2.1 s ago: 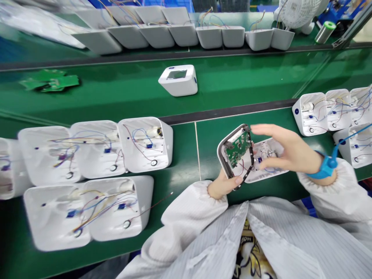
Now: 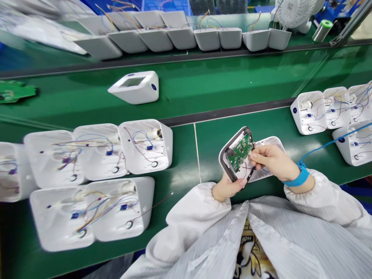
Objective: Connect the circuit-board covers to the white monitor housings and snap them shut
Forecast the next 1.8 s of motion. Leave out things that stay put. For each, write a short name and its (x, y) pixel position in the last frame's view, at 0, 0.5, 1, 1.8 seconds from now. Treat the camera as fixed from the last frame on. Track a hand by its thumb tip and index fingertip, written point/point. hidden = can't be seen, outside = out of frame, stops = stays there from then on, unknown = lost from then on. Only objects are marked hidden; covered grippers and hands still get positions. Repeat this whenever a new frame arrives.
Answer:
white display cover with green circuit board: (238, 156) (239, 154) (241, 155) (248, 151)
right hand: (247, 155)/(253, 163) (248, 156)/(252, 159) (249, 156)/(247, 132) (258, 141)/(256, 131)

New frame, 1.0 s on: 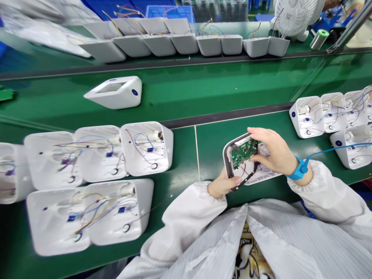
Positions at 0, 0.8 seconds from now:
white display cover with green circuit board: (241, 158) (248, 153)
right hand: (248, 159)/(247, 135) (258, 144)/(256, 134)

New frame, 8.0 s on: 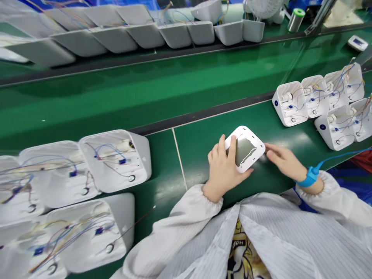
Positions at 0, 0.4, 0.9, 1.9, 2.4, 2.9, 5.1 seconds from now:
white display cover with green circuit board: (244, 149) (232, 155) (234, 152) (227, 160) (186, 151) (221, 160) outside
white monitor housing with wires: (245, 155) (236, 158) (239, 154) (239, 157) (224, 151) (238, 160) (111, 80)
left hand: (251, 169)/(235, 138) (227, 134)/(206, 114) (227, 125)/(224, 119) (251, 166)/(235, 131) (252, 166)/(239, 138) (249, 167)/(235, 134) (229, 145)/(220, 126)
right hand: (261, 152)/(257, 146) (246, 152)/(244, 133) (245, 141)/(242, 126) (236, 152)/(234, 125) (234, 170)/(217, 150) (226, 151)/(214, 130) unknown

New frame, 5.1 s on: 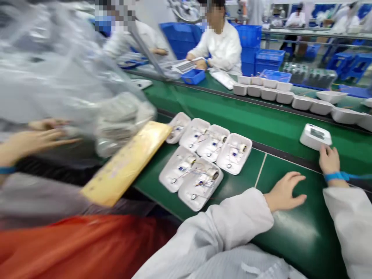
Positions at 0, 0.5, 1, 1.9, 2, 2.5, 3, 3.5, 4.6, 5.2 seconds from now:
white display cover with green circuit board: outside outside outside outside outside outside outside outside outside (353, 142)
left hand: (307, 200)/(306, 178) (309, 201)/(308, 180) (309, 202)/(307, 179) (308, 201)/(306, 180) (308, 200)/(306, 179) (308, 200)/(306, 179) (309, 202)/(307, 180) (309, 203)/(308, 181) (299, 194)/(302, 184) (301, 191)/(303, 187)

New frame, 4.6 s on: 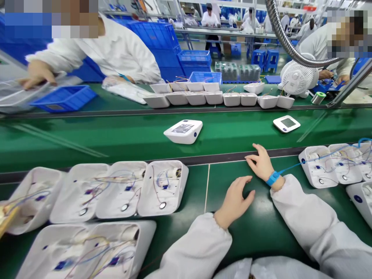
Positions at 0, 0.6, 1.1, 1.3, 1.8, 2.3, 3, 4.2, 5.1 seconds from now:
white display cover with green circuit board: (287, 123) (279, 122) (252, 197) (247, 196) (218, 194) (219, 199) (242, 202) (242, 203) (248, 210)
white monitor housing with wires: (317, 167) (317, 167) (317, 167) (319, 170) (280, 194) (280, 218) stops
left hand: (252, 191)/(252, 179) (252, 189)/(253, 183) (230, 190)/(268, 191) (233, 199)/(259, 185) (215, 199)/(230, 175) (223, 210)/(231, 180) (245, 228)/(253, 187) (246, 231)/(256, 191) unknown
right hand: (248, 157)/(246, 156) (283, 125)/(280, 119) (263, 176)/(256, 165) (306, 152)/(293, 143) (295, 182)/(291, 164) (247, 237)/(246, 228) (250, 219)/(248, 212) (245, 219)/(248, 220) (247, 210)/(250, 206)

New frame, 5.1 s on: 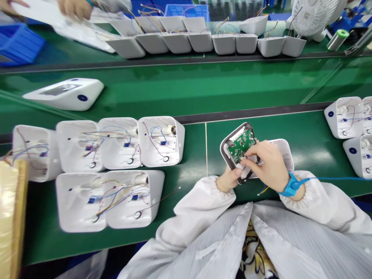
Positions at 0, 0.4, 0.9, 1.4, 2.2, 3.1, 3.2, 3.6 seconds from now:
right hand: (242, 158)/(245, 155) (247, 162)/(243, 143) (270, 162)/(269, 165) (261, 143)/(264, 146) (262, 144)/(263, 149) (254, 153)/(257, 157) stops

